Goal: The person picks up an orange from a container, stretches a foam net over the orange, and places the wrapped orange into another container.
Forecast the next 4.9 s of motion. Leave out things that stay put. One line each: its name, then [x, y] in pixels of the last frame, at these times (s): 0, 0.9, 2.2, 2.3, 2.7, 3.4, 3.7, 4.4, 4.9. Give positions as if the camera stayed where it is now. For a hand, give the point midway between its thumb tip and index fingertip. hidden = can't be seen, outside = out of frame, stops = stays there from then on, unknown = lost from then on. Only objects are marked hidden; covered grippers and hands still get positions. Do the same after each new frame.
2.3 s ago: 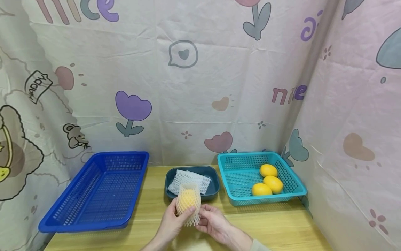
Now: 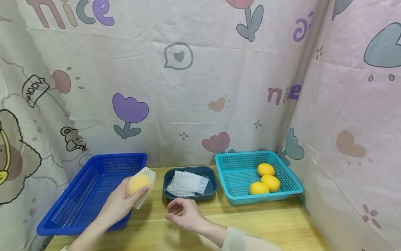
orange wrapped in white foam net: [140, 185] [118, 180] [121, 175] [122, 175] [127, 172] [130, 176] [130, 177] [123, 179] [122, 179]
left hand: [135, 184] [109, 179] [111, 175] [112, 174] [117, 174] [121, 178] [121, 177] [122, 175] [132, 180]
right hand: [162, 216] [137, 222] [120, 225] [120, 225] [121, 225] [120, 223] [120, 223] [122, 223] [138, 213]

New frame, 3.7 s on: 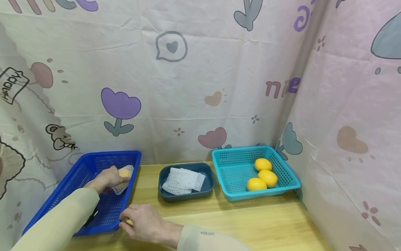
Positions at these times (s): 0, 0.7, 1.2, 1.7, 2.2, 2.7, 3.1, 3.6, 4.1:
orange wrapped in white foam net: [123, 176] [115, 179] stops
left hand: [113, 176] [114, 175] [125, 180] [136, 186] [146, 193] [157, 199] [169, 202] [188, 201] [206, 201]
right hand: [114, 225] [115, 226] [132, 214] [159, 199] [172, 189] [186, 183] [200, 175] [219, 167] [235, 171]

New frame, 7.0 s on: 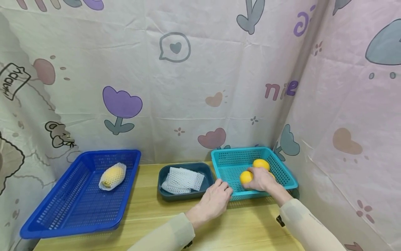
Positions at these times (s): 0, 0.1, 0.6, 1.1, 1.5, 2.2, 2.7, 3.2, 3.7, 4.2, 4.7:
orange: [248, 179] [248, 178] [245, 176] [241, 176] [235, 179] [218, 190] [207, 199] [196, 207] [190, 212] stops
left hand: [228, 197] [227, 197] [226, 197] [221, 197] [215, 192] [200, 190] [191, 198] [188, 208] [185, 214] stops
right hand: [243, 179] [242, 179] [239, 177] [234, 178] [227, 180] [209, 192] [198, 200] [187, 210] [181, 216] stops

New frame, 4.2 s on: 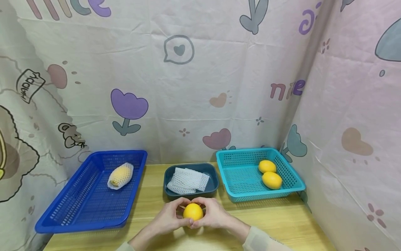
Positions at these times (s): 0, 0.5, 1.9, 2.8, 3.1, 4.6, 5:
left hand: [189, 216] [188, 214] [177, 181] [175, 179] [176, 179] [173, 171] [173, 170]

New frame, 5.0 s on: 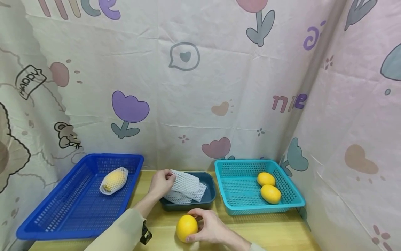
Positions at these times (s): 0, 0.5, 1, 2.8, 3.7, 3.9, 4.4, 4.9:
white foam net: [185, 182] [188, 183] [194, 186] [197, 198] [190, 208] [190, 213] [189, 223] [188, 228]
left hand: [169, 178] [172, 182] [177, 187] [186, 201] [176, 211] [175, 216] [173, 228] [171, 233]
right hand: [182, 230] [186, 218] [193, 203] [194, 191] [194, 205] [195, 211] [192, 219] [193, 223]

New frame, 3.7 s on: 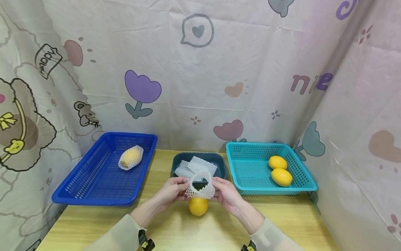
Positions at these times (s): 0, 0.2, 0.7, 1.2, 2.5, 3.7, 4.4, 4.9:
orange: [198, 204] [198, 204] [198, 204] [198, 204] [197, 204] [194, 191] stops
white foam net: [200, 186] [200, 190] [200, 199] [199, 204] [198, 204] [194, 193] stops
left hand: [187, 188] [186, 192] [184, 202] [183, 207] [187, 205] [188, 187] stops
right hand: [204, 183] [205, 189] [202, 196] [203, 199] [200, 201] [200, 192] stops

